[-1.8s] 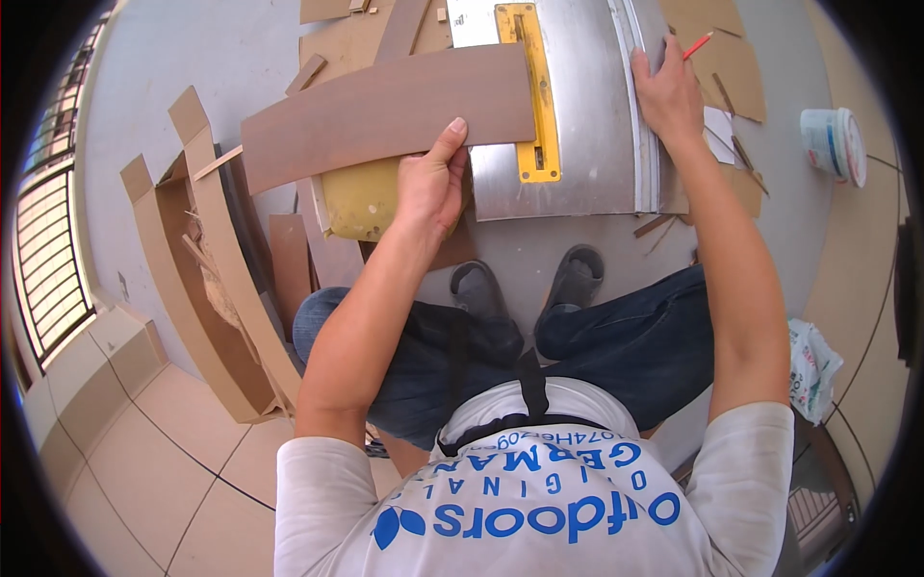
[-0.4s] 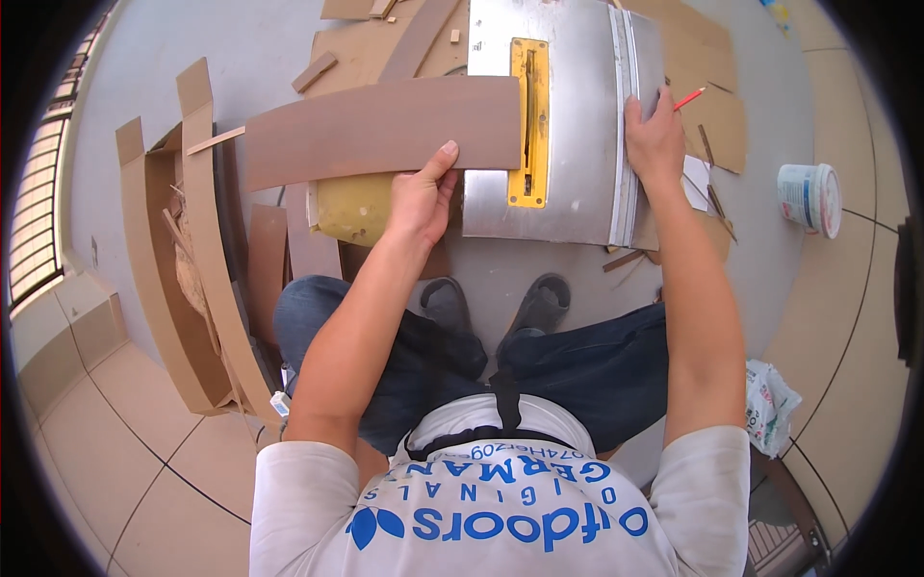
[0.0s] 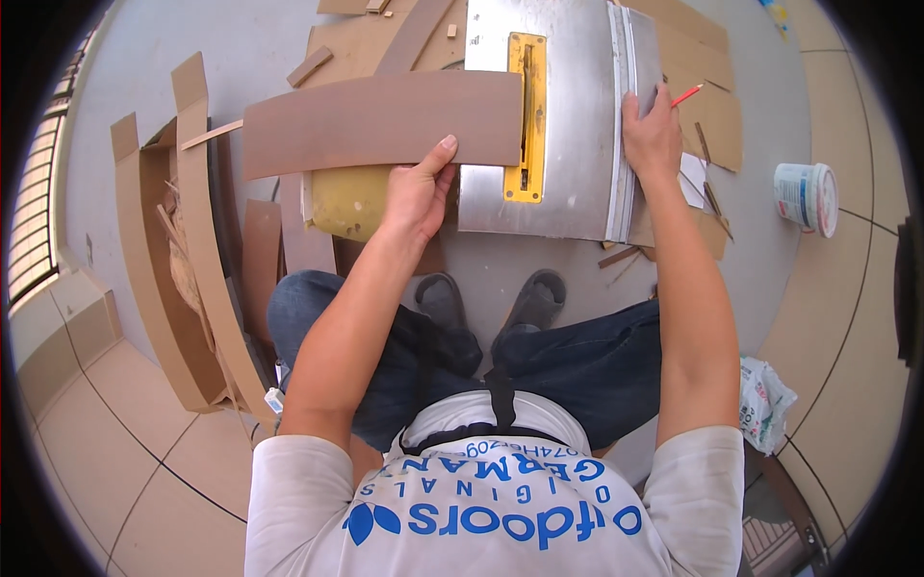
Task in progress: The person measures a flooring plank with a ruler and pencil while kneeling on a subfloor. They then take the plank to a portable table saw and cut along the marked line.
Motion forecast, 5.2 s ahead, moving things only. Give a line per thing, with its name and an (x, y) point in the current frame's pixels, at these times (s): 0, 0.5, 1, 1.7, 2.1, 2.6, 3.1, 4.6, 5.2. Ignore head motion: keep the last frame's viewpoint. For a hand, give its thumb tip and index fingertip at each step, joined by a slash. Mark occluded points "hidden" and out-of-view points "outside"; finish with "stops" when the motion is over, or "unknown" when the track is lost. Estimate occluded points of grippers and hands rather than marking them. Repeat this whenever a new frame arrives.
short brown flooring plank: (384, 121) (384, 120) (384, 121) (385, 122) (386, 121) (387, 121) (388, 120) (237, 136) (241, 355)
red pencil: (686, 95) (685, 97) (686, 95) (686, 95) (685, 95) (685, 95) (685, 95) (672, 99) (677, 375)
left hand: (450, 141)/(440, 131) (455, 139)/(449, 130) (456, 140)/(449, 132) (457, 142)/(448, 131) (457, 141)/(448, 131) (457, 140)/(450, 132) (458, 139)/(449, 129) (373, 214)/(351, 146) (376, 386)/(317, 293)

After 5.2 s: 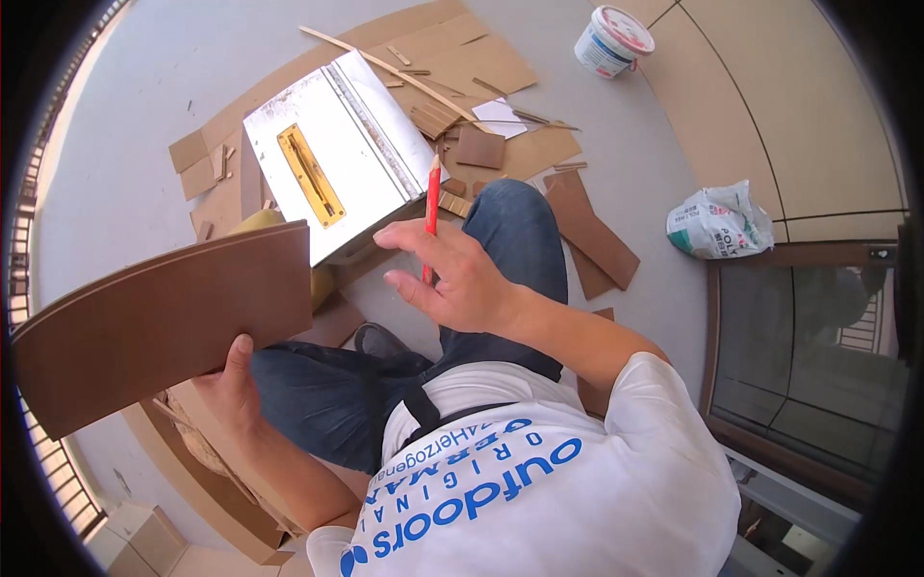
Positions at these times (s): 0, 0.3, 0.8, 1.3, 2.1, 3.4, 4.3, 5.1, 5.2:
short brown flooring plank: (166, 320) (441, 152) (586, 231) (578, 232) stops
long brown flooring plank: (329, 323) (329, 323) (329, 323) (329, 323) (311, 431) (340, 363) (365, 339) (336, 373) (340, 362)
red pencil: (432, 213) (582, 174) (617, 267) hidden hidden (518, 145) (656, 158) (535, 154) (542, 147)
left hand: (244, 337)/(206, 305) (498, 324)/(486, 297) (237, 360)/(249, 357) (264, 461)/(255, 455) (339, 419)/(296, 433) (302, 462)/(270, 419) (289, 449)/(269, 388) (266, 464)/(266, 450) (263, 450)/(262, 430)
right hand: (392, 289)/(385, 249) (565, 223)/(545, 207) (603, 247)/(596, 254) (569, 256)/(560, 265) (556, 167)/(534, 174) (502, 179)/(494, 164) (615, 178)/(632, 162) (532, 176)/(519, 173) (534, 172)/(519, 170)

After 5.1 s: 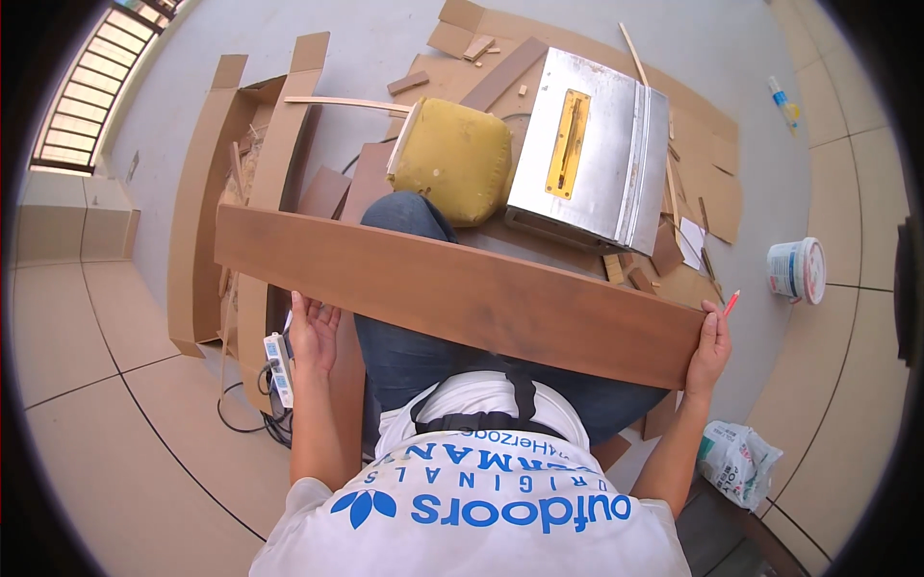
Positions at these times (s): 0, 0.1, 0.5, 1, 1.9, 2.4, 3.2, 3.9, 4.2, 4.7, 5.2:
short brown flooring plank: (677, 374) (677, 374) (677, 374) (677, 374) (648, 369) (744, 368) (761, 376) (665, 362) (654, 364) (701, 387) hidden
long brown flooring plank: (455, 293) (474, 289) (513, 296) (583, 331) (483, 281) (478, 289) (490, 297) (482, 298) (481, 296) (537, 321) (479, 266)
red pencil: (729, 306) (739, 308) (757, 326) (710, 345) hidden hidden hidden hidden hidden (709, 336) (738, 288)
left hand: (300, 289)/(308, 278) (313, 277)/(327, 262) (305, 253)/(319, 240) (298, 237)/(313, 224) (286, 256)/(300, 241) (285, 256)/(298, 241) (292, 261)/(304, 248) (286, 261)/(300, 248) (285, 262)/(298, 250) (293, 262)/(310, 250) (267, 244)/(283, 218)
right hand: (715, 317)/(706, 305) (721, 317)/(711, 304) (725, 334)/(722, 321) (684, 351)/(680, 337) (639, 371)/(632, 377) (731, 366)/(733, 363) (750, 377)/(754, 373) (664, 357)/(660, 355) (651, 356)/(646, 355) (687, 345)/(681, 325) (712, 297)/(700, 284)

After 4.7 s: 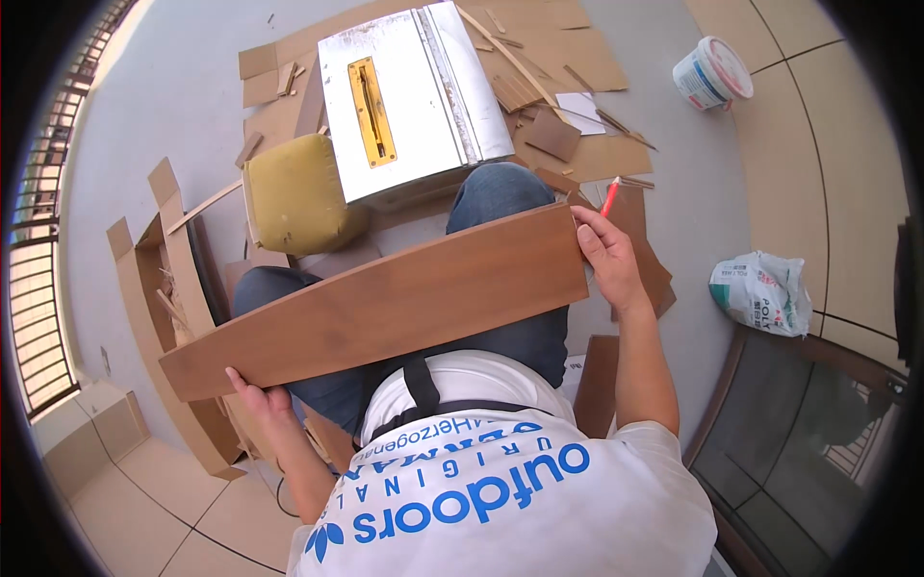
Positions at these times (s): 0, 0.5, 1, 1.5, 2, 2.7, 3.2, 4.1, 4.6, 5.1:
long brown flooring plank: (383, 309) (294, 304) (222, 152) (242, 117) (249, 120) (249, 123) (252, 123) (251, 134) (251, 145) (253, 154)
red pencil: (609, 199) (582, 132) outside (393, 4) (389, 10) (389, 11) (391, 14) (396, 24) (400, 31) (403, 42)
left hand: (226, 368)/(235, 350) (192, 371)/(192, 344) (165, 213)/(167, 199) (198, 156)/(200, 151) (209, 162)/(210, 158) (207, 167)/(208, 161) (207, 170)/(208, 166) (207, 180)/(208, 175) (208, 190)/(209, 183) (210, 199)/(209, 193)
right hand: (587, 224)/(574, 206) (556, 163)/(539, 158) (377, 26)/(381, 27) (369, 28)/(370, 23) (371, 34)/(368, 32) (371, 35)/(367, 33) (374, 40)/(370, 37) (377, 50)/(373, 47) (380, 60)/(376, 57) (383, 70)/(379, 65)

